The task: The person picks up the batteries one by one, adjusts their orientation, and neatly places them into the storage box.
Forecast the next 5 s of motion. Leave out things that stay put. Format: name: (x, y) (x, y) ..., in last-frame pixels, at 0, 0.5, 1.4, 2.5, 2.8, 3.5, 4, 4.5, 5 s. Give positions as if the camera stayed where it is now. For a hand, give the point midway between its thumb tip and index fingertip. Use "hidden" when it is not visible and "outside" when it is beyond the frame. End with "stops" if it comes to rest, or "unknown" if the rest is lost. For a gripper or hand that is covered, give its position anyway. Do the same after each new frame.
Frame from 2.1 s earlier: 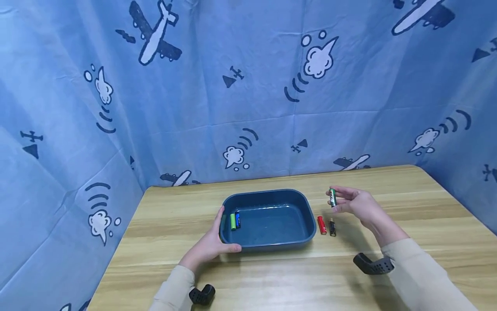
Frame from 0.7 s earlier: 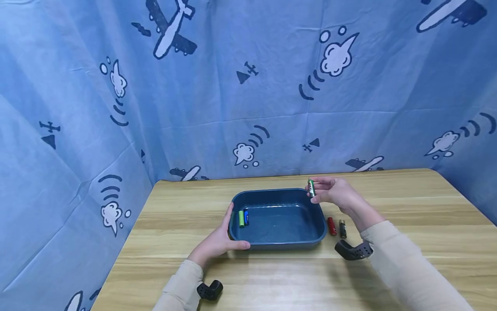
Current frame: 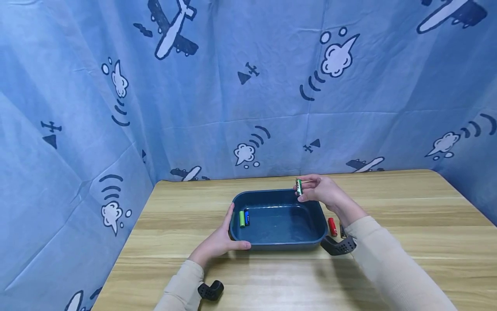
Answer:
green and black battery: (299, 187) (290, 189) (277, 187) (263, 194) (261, 196) (255, 207) (252, 213) stops
right hand: (305, 188) (297, 191) (284, 188) (270, 194) (269, 196) (262, 208) (260, 214) stops

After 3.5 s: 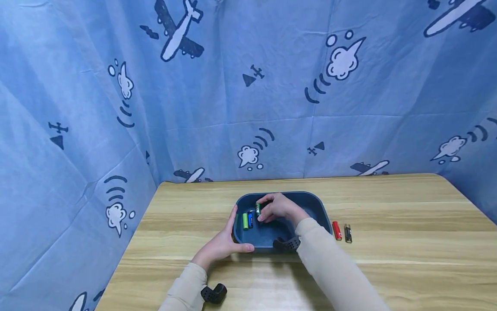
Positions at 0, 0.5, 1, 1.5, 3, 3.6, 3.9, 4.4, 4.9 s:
green and black battery: (259, 209) (256, 216) stops
right hand: (265, 211) (264, 217) (263, 220) (263, 219) (263, 218) (324, 187) (349, 211) (352, 226) (355, 234)

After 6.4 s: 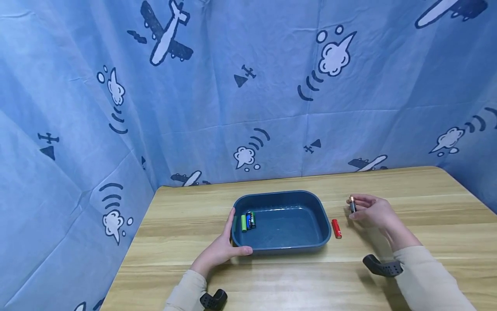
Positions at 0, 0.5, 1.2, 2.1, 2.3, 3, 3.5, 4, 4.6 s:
black and gold battery: (353, 205) (356, 200) (343, 190) (333, 188) (331, 188) (322, 187) (317, 187) (309, 185) (302, 187)
right hand: (357, 207) (361, 200) (347, 190) (338, 189) (336, 188) (327, 188) (323, 187) (315, 186) (309, 188)

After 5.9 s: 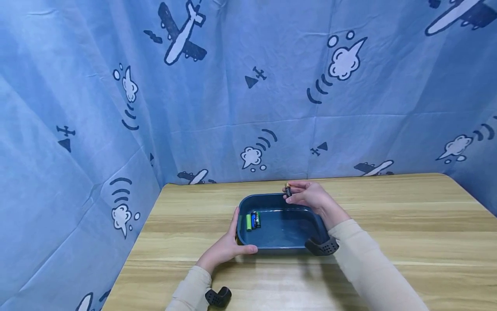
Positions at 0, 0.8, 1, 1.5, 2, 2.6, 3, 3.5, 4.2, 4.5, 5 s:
black and gold battery: (288, 191) (279, 192) (276, 192) (270, 196) (267, 200) (264, 211) (263, 216) stops
right hand: (295, 192) (286, 192) (284, 193) (277, 196) (274, 201) (272, 212) (270, 216) (269, 218) (269, 219) (270, 218) (273, 213)

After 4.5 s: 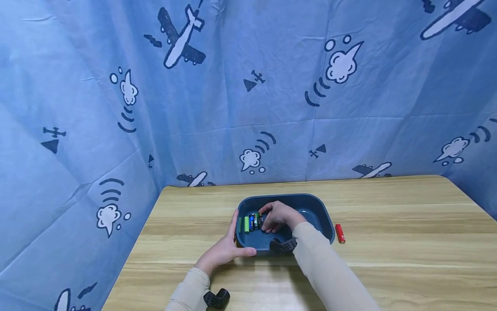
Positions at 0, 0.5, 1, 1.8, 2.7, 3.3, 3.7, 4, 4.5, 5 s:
red battery: (340, 233) (340, 233) (340, 233) (340, 233) (340, 224) (342, 211) (343, 206) (342, 203) (339, 199) (337, 197)
right hand: (269, 221) (272, 215) (329, 179) (346, 233) (347, 228) (348, 213) (349, 208) (348, 204) (345, 201) (343, 199)

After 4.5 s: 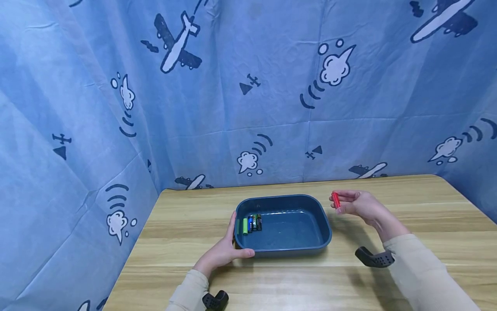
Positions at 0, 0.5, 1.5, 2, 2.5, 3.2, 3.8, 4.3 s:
red battery: (335, 200) (333, 197) (325, 195) (318, 194) (311, 193) (302, 191) (294, 191) (288, 191)
right hand: (341, 201) (339, 199) (331, 197) (325, 195) (318, 194) (309, 191) (302, 192) (295, 193)

